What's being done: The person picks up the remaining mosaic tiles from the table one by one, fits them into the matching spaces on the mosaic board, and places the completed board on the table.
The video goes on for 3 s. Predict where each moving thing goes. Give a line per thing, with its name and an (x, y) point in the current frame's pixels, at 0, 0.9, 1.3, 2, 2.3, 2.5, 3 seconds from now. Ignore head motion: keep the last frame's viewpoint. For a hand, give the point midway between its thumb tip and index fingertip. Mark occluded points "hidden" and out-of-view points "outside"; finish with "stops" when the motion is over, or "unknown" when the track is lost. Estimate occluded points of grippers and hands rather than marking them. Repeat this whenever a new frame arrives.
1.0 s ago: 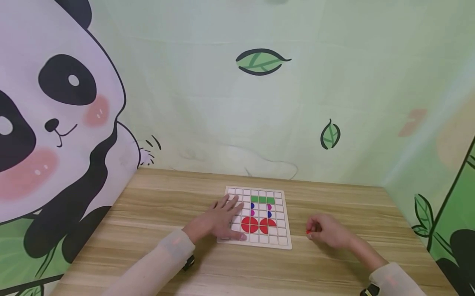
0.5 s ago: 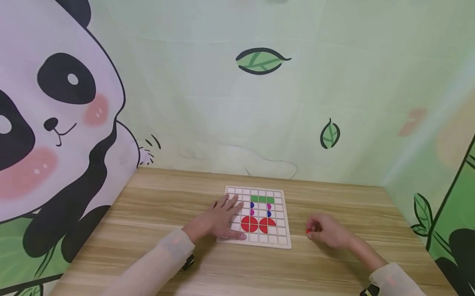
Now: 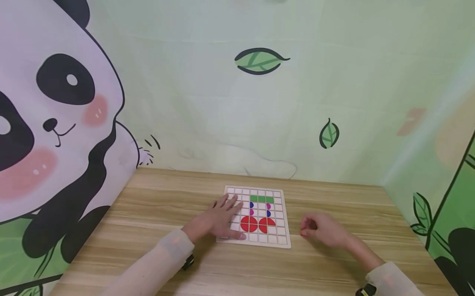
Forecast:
red quarter-circle mosaic tile: (303, 230) (273, 227) (271, 226) stops
right hand: (294, 225) (268, 220) (265, 219) (265, 224) (265, 225) (265, 226) (266, 229)

